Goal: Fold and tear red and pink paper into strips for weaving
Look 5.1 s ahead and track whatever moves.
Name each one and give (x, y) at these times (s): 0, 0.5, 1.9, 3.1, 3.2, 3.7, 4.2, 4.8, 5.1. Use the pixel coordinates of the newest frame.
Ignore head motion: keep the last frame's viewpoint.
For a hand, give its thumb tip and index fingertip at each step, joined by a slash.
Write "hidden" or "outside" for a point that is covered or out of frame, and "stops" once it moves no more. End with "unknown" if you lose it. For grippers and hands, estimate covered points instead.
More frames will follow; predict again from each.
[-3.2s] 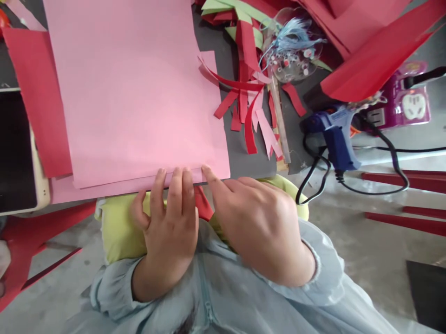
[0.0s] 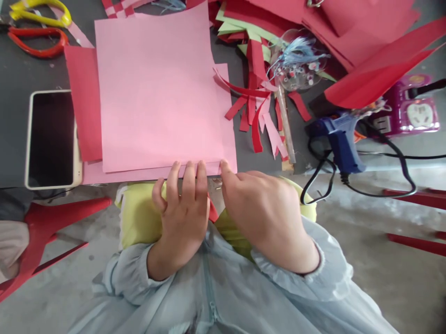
pink paper sheet: (157, 91) (157, 91) (155, 100) (153, 102) (152, 102) (157, 101) (161, 100) stops
left hand: (197, 190)/(206, 164) (198, 190)/(203, 164) (127, 201)/(124, 169) (126, 196)/(122, 169) (127, 195)/(123, 169) (126, 198)/(123, 168) (125, 197)/(125, 170) (125, 196)/(121, 169) (123, 197)/(119, 170)
right hand: (241, 181)/(226, 167) (236, 182)/(217, 162) (236, 180)/(224, 162) (142, 192)/(123, 171) (142, 191)/(123, 171) (187, 190)/(164, 163) (233, 190)/(208, 159) (246, 189)/(224, 159) (244, 187)/(224, 158)

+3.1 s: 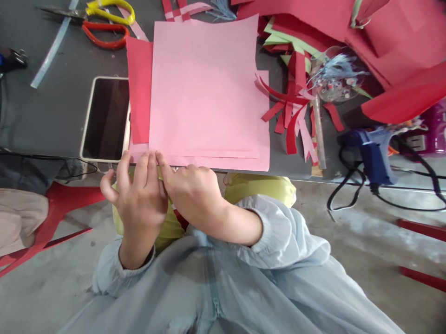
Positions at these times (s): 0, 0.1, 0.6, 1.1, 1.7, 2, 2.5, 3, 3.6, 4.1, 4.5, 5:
pink paper sheet: (203, 91) (203, 91) (207, 90) (212, 90) (212, 87) (211, 89) (208, 90) (201, 87) (197, 97) (205, 17) (206, 52) (192, 60)
left hand: (161, 176)/(162, 150) (162, 175)/(162, 150) (161, 177)/(162, 149) (162, 175)/(165, 151) (160, 175)/(160, 150) (157, 177)/(157, 151) (136, 165)/(140, 149) (102, 20)/(117, 11) (94, 75)/(105, 65) (142, 49)/(146, 47) (177, 54)/(171, 73) (170, 58)/(171, 64)
right hand: (178, 173)/(158, 153) (178, 172)/(158, 153) (218, 178)/(196, 152) (262, 184)/(238, 153) (274, 186)/(253, 155) (273, 183)/(253, 155) (270, 164)/(255, 167) (213, 141)/(206, 139) (189, 155)/(186, 157) (245, 56)/(229, 62) (256, 34)/(238, 52) (226, 31)/(201, 56)

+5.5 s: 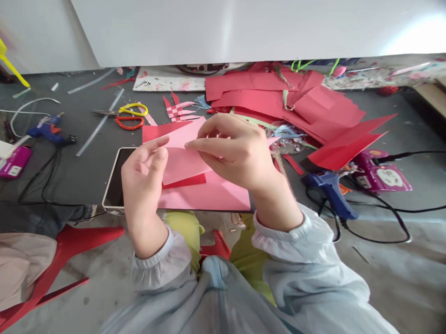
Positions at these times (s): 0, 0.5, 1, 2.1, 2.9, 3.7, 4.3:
pink paper sheet: (181, 151) (181, 150) (188, 149) (192, 145) stops
left hand: (166, 149)/(168, 141) (180, 155)/(171, 147) (175, 152)/(166, 147) (163, 150)/(154, 146) (158, 150)/(149, 145) stops
right hand: (203, 138)/(187, 149) (194, 151)/(191, 154) (213, 142)/(210, 151) (236, 143)/(237, 148) (248, 139)/(243, 136) (243, 141)/(250, 145) (242, 144)/(256, 144)

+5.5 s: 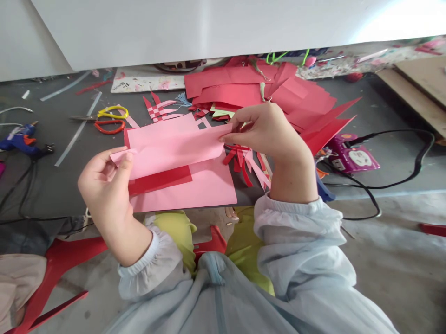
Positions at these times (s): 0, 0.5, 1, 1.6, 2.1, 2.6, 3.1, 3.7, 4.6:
left hand: (134, 155)/(126, 151) (132, 157)/(125, 151) (133, 158)/(125, 151) (134, 157)/(126, 150) (134, 156)/(127, 150) (134, 157)/(127, 150) (135, 157)/(127, 150) (133, 157)/(124, 151) (143, 157)/(136, 150)
right hand: (223, 139)/(237, 140) (222, 137)/(231, 134) (225, 143)/(232, 136) (223, 143)/(230, 138) (222, 144)/(233, 139) (223, 142)/(232, 138) (224, 141)/(235, 138) (232, 145)/(237, 139) (217, 125)/(210, 128)

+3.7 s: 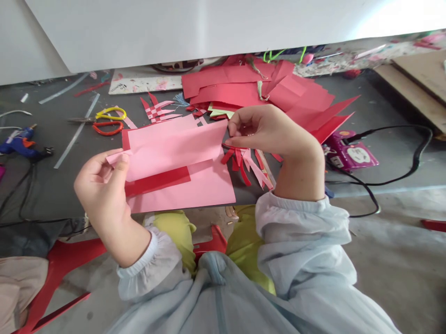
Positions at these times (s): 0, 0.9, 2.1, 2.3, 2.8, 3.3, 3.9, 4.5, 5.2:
pink paper sheet: (171, 146) (174, 148) (166, 151) stops
left hand: (130, 159)/(122, 152) (140, 158)/(133, 152) (149, 170)/(144, 162) (159, 176)/(151, 165) (168, 179)/(163, 176) (169, 180)/(167, 182) (154, 169)/(149, 162) (163, 167)/(161, 163) (137, 153)/(154, 158)
right hand: (229, 145)/(234, 139) (213, 125)/(206, 128) (180, 167)/(183, 173) (180, 166)/(181, 172) (182, 169)/(181, 175) (185, 171)/(182, 177) (189, 162)/(190, 168) (171, 163)/(176, 169) (173, 165)/(179, 170)

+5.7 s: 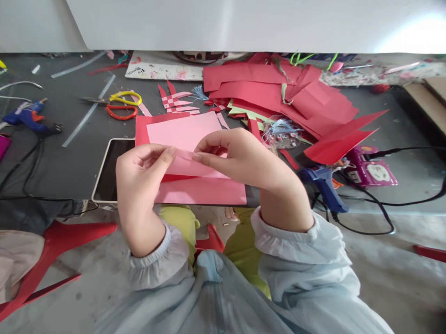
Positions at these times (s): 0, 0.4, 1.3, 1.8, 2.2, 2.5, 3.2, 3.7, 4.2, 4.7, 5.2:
left hand: (176, 149)/(174, 153) (183, 153)/(178, 157) (187, 164)/(186, 165) (179, 162)/(184, 160) (169, 160)/(176, 154) (164, 165)/(169, 166) (171, 169)/(181, 172) (188, 166)/(192, 174) (190, 166)/(195, 173) (192, 163)/(194, 172) (194, 156)/(194, 163)
right hand: (193, 157)/(198, 164) (196, 158)/(198, 165) (216, 154)/(216, 167) (211, 153)/(211, 162) (218, 153)/(220, 157) (210, 150)/(212, 159) (203, 171)/(201, 164) (203, 159)/(201, 170) (218, 157)/(218, 159) (216, 153)/(217, 162) (210, 138)/(212, 145)

